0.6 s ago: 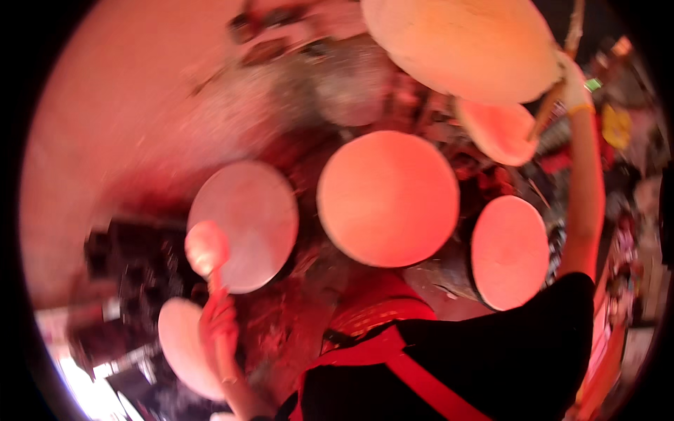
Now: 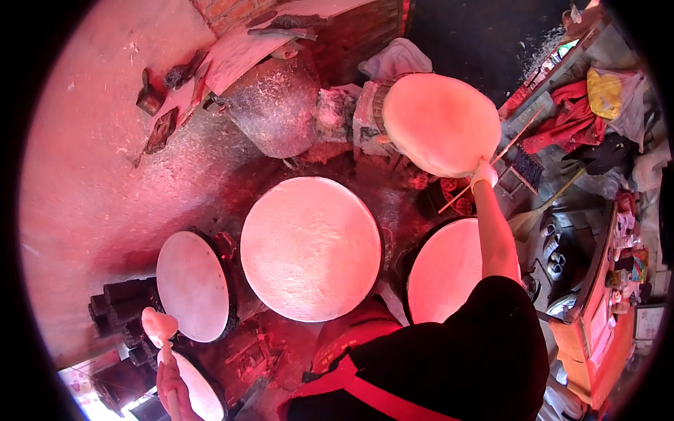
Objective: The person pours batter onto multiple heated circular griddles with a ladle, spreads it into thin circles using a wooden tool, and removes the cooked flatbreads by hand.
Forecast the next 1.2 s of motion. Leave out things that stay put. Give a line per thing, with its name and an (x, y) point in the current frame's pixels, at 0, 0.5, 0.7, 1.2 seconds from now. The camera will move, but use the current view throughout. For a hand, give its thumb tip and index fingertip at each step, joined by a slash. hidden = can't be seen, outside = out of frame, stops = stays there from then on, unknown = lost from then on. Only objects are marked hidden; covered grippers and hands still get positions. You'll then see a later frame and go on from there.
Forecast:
wooden-handled batter spreader: (168, 363) (157, 338) (180, 310) (158, 283)
long flat wooden stick: (492, 162) (452, 184) (329, 239) (239, 298)
lump of pale dough: (159, 324) (145, 295) (177, 267) (181, 270)
left hand: (159, 364)/(164, 350) (156, 333)/(161, 327) (174, 294)/(181, 292) (157, 284)/(155, 283)
right hand: (482, 156)/(482, 158) (451, 180)/(438, 175) (337, 247)/(338, 262) (244, 310)/(240, 293)

